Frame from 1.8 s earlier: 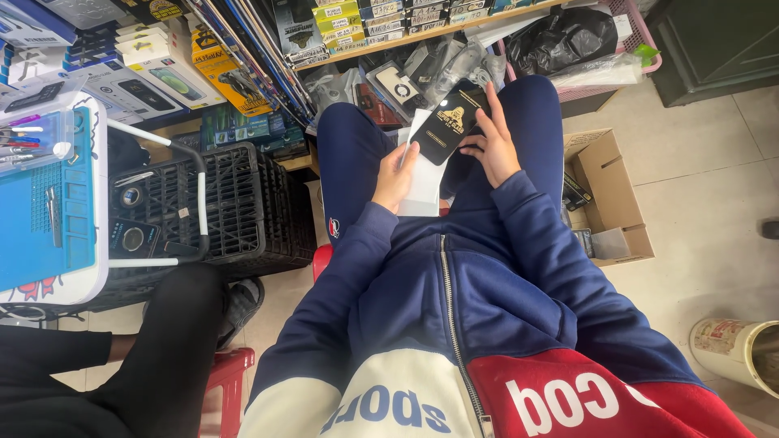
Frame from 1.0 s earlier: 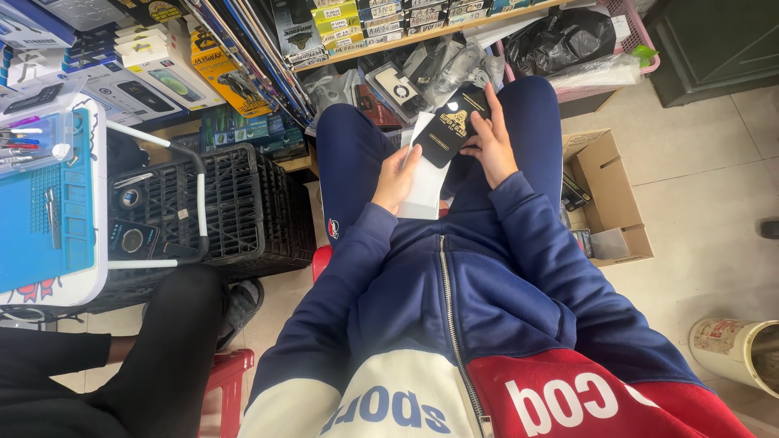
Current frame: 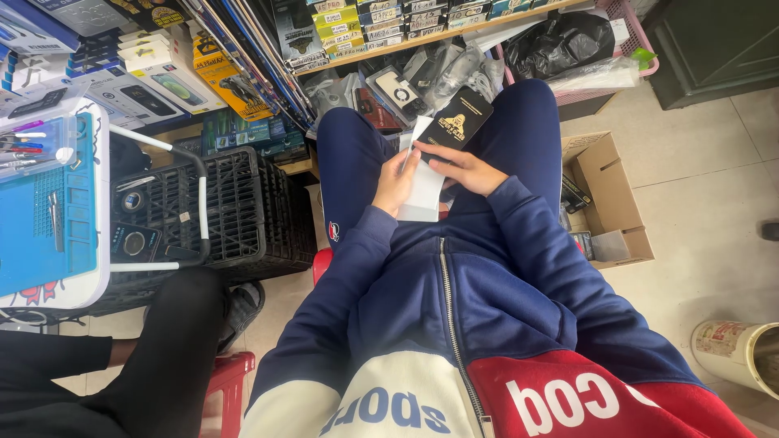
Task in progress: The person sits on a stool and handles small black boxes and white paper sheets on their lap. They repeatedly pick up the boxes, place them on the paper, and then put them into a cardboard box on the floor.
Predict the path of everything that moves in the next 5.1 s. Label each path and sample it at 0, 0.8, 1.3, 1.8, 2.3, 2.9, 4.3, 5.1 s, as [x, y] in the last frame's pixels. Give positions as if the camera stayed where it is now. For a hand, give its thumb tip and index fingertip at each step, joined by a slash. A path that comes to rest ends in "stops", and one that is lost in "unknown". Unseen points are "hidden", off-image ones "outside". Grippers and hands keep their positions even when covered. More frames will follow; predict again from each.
black screen protector with gold logo: [454, 124] [454, 128] [452, 125] [441, 117] [447, 122] [438, 117] [456, 127] [456, 131]
left hand: [421, 151]/[428, 150] [424, 150]/[432, 150] [418, 150]/[424, 150] [414, 143]/[418, 140] [414, 145]/[426, 147] [412, 138]/[416, 138] [423, 148]/[432, 151] [423, 149]/[433, 156]
right hand: [424, 166]/[415, 146] [453, 128]/[452, 105] [438, 143]/[428, 129] [428, 164]/[416, 151] [471, 118]/[482, 88] [448, 132]/[436, 127] [435, 149]/[423, 135] [458, 126]/[458, 104]

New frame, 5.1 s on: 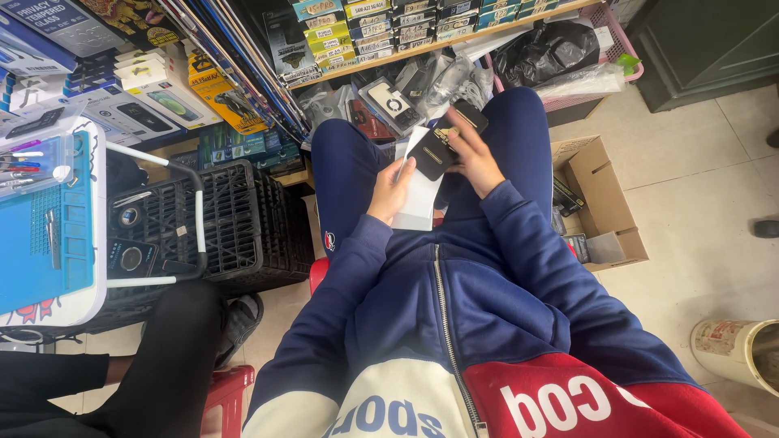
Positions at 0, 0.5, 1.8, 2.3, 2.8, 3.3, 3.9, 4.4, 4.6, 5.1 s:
black screen protector with gold logo: [447, 139] [443, 133] [427, 124] [439, 132] [437, 130] [444, 135] [445, 135] [440, 133] [433, 128] [433, 130]
left hand: [415, 157]/[425, 164] [412, 155]/[420, 158] [400, 148]/[407, 148] [409, 153]/[415, 155] [406, 153]/[414, 154] [411, 157]/[421, 160] [412, 154]/[421, 161] [408, 155]/[413, 172] [407, 152]/[413, 148] [407, 149]/[412, 147]
right hand: [448, 133]/[447, 113] [425, 156]/[413, 149] [429, 151]/[418, 137] [461, 126]/[466, 102] [423, 161]/[412, 144] [417, 170]/[408, 153] [420, 164]/[410, 149] [452, 131]/[462, 99] [418, 169]/[406, 154] [454, 130]/[459, 102]

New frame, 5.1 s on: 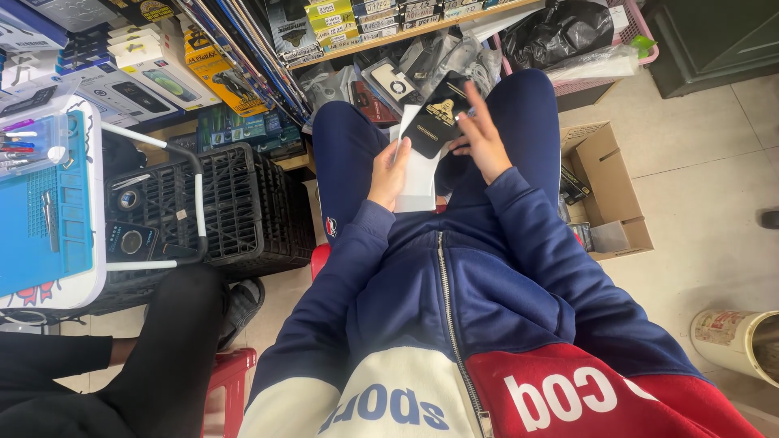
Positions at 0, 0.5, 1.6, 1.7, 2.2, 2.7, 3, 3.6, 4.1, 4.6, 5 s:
black screen protector with gold logo: [439, 114] [434, 109] [451, 120] [451, 121] [451, 119] [442, 129] [481, 99] [456, 108] [457, 111] [451, 113] hidden
white paper sleeve: [417, 164] [416, 161] [422, 170] [422, 170] [424, 169] [429, 185] [429, 175] [430, 171] [434, 167] stops
stack of white paper sleeves: [415, 203] [414, 201] hidden hidden hidden [403, 205] [402, 207] [406, 211] [407, 212] [406, 212] [408, 137]
left hand: [412, 134]/[417, 132] [407, 131]/[414, 133] [414, 143]/[423, 145] [418, 140]/[427, 142] [421, 142]/[426, 142] [422, 141]/[429, 148] [432, 148]/[432, 153] [429, 148]/[432, 153] [434, 149]/[436, 150] [425, 147]/[433, 150] [422, 145]/[430, 148]
right hand: [462, 114]/[467, 85] [441, 127]/[430, 122] [426, 149]/[417, 131] [424, 154]/[413, 138] [461, 114]/[461, 107] [444, 120]/[441, 121] [492, 96]/[484, 94] [463, 110]/[457, 112] [460, 110]/[455, 109] [463, 115]/[460, 102] [446, 134]/[452, 132]

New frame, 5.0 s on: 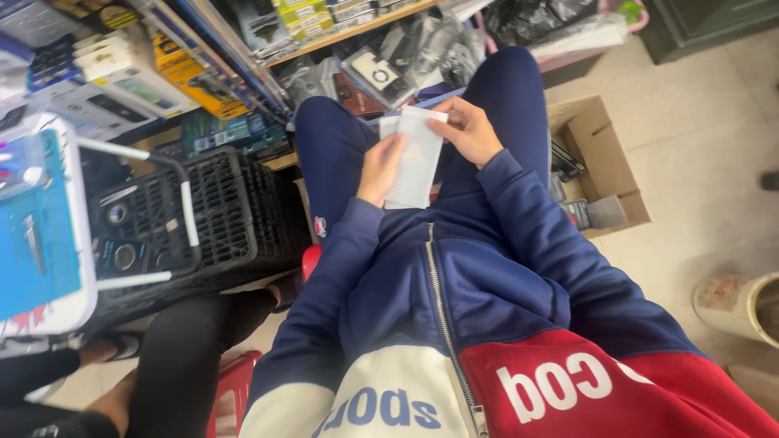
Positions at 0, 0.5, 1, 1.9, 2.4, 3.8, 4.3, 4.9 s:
white paper sleeve: [415, 156] [635, 100] [612, 202] [607, 216] stops
black screen protector with gold logo: hidden hidden hidden hidden hidden [472, 87] [436, 109] [432, 105]
white paper sleeve: hidden [408, 160] [411, 159] [409, 162] [410, 153] [420, 149] [409, 161] [405, 159]
stack of white paper sleeves: [389, 129] hidden hidden hidden [383, 138] [401, 206] stops
left hand: [405, 136]/[413, 139] [400, 137]/[416, 137] [405, 135]/[420, 134] [406, 142]/[411, 124] [395, 136]/[390, 115] [416, 143]/[415, 148] [408, 136]/[412, 154] [399, 134]/[404, 152]
right hand: [429, 123]/[435, 120] [675, 107]/[673, 114] [623, 208]/[629, 209] [426, 110]/[424, 99] [436, 113]/[438, 95] [492, 75]/[481, 88] [451, 89]/[448, 92] [409, 138]/[396, 125]

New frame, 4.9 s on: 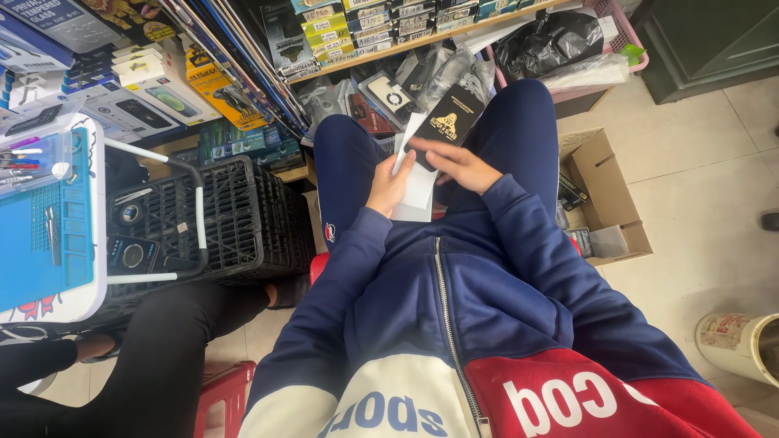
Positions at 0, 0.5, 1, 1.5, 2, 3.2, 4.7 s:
right hand: [424, 153]/[412, 141] [421, 167]/[411, 147] [419, 165]/[410, 143] [422, 160]/[414, 136] [428, 148]/[421, 127] [463, 118]/[472, 92] [455, 124]/[473, 90]

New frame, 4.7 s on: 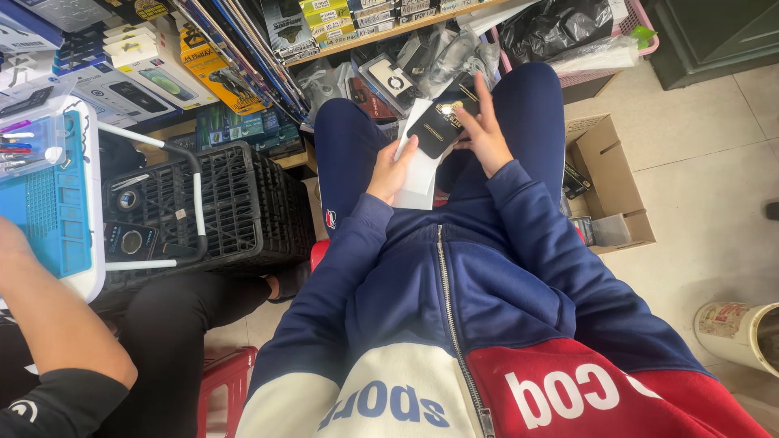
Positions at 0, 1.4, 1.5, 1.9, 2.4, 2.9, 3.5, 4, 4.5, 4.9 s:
black screen protector with gold logo: [446, 116] [445, 108] [443, 108] [441, 111] [430, 102] [439, 109] [445, 113] [447, 114] [452, 116] [449, 121]
right hand: [459, 109]/[478, 74] [425, 148]/[414, 124] [425, 148]/[414, 130] [448, 117]/[451, 85] [437, 132]/[427, 139] [429, 140]/[418, 120] [466, 104]/[476, 79] [430, 136]/[420, 118] [423, 148]/[413, 128] [467, 107]/[477, 77]

